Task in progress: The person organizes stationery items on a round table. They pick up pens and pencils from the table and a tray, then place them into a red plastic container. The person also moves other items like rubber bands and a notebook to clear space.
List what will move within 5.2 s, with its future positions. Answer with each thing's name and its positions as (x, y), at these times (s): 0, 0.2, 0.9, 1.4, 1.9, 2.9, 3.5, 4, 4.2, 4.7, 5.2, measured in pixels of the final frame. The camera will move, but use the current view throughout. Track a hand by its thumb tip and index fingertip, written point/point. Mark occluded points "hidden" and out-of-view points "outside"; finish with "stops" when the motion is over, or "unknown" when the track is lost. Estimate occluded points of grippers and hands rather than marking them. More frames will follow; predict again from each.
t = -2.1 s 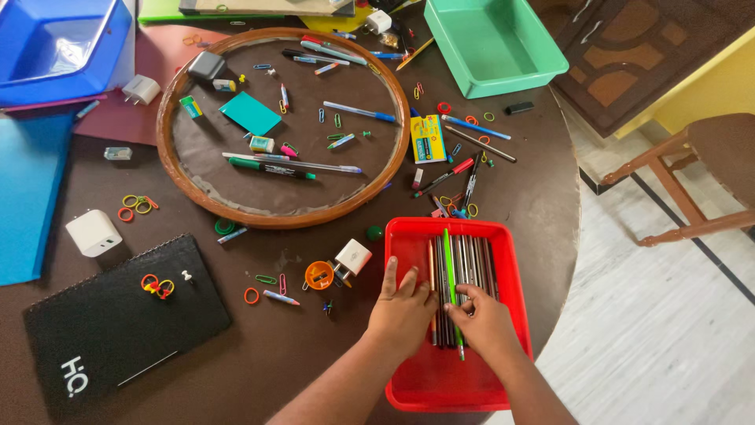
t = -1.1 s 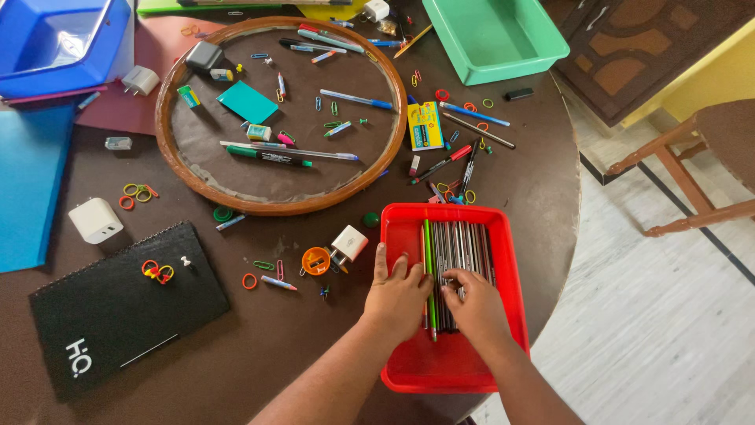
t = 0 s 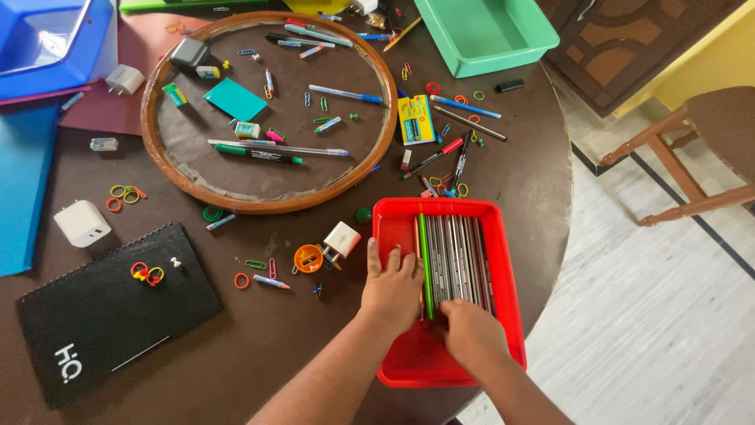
green pencil: (426, 267) (426, 270) (444, 271) (395, 271) stops
left hand: (417, 302)/(417, 258) (416, 300)/(416, 256) (424, 306)/(424, 258) (368, 243)/(361, 219) (371, 250)/(363, 239) (334, 234)/(327, 225) (176, 263)/(103, 251) (160, 267)/(151, 260) (160, 271)/(145, 252) (190, 226)/(190, 205) (204, 214)/(199, 189)
right hand: (435, 325)/(447, 323) (449, 330)/(447, 334) (461, 326)/(472, 333) (410, 335)/(417, 333) (395, 322)/(388, 303) (401, 279)/(398, 274) (284, 201)/(284, 194) (220, 244)/(221, 237) (229, 243)/(229, 236) (298, 162)/(299, 156) (362, 111)/(361, 85)

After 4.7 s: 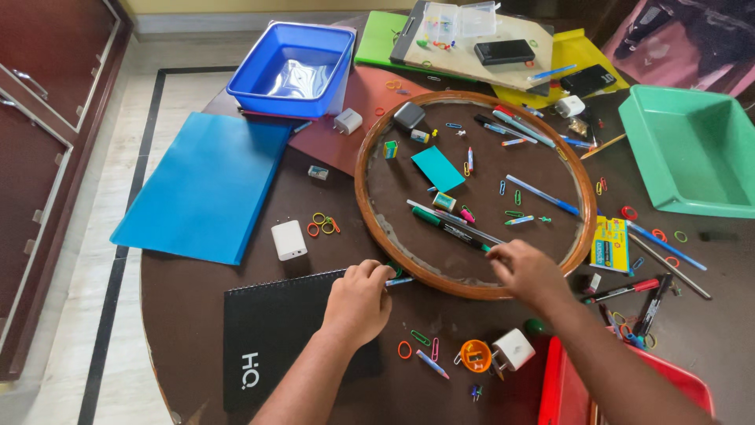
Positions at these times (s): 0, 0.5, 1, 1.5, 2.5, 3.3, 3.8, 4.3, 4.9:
white pen with blue cap: (543, 196) (533, 197) (513, 222) (533, 228) stops
black pen with red cap: (623, 289) (623, 289) (623, 289) (623, 289) (623, 289) (623, 289) (615, 294) (632, 293) (657, 348)
left hand: (383, 295)/(391, 275) (399, 288)/(405, 264) (430, 303)/(430, 274) (487, 379)/(481, 323) outside outside outside outside outside
right hand: (493, 265)/(492, 257) (546, 223)/(553, 197) (540, 255)/(534, 234) (571, 324)/(572, 283) (740, 414)/(720, 384) (699, 312)/(686, 301) (662, 308)/(651, 299) (687, 307)/(673, 297) (714, 356)/(697, 344)

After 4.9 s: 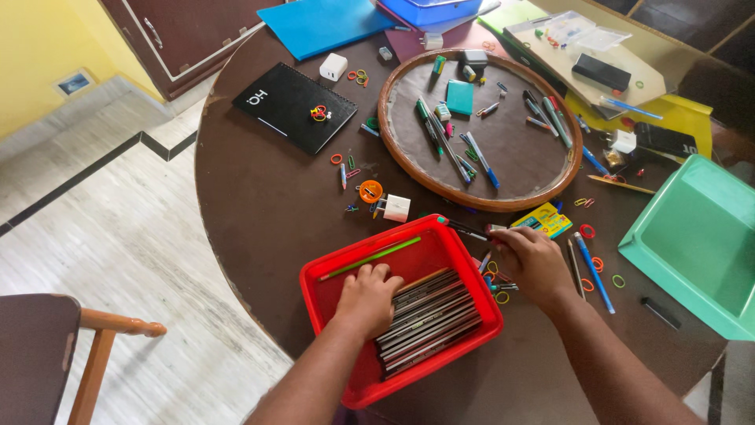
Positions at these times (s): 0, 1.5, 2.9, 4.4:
black pen with red cap: (472, 231) (361, 275) (406, 284) hidden
black marker pen: (507, 287) (507, 287) (514, 284) (410, 260)
left hand: (390, 301)/(400, 279) (316, 286)/(309, 258) (380, 304)/(386, 279) (409, 271)/(404, 261)
right hand: (500, 249)/(493, 232) (387, 275)/(375, 259) (527, 290)/(523, 279) (479, 254)/(477, 242)

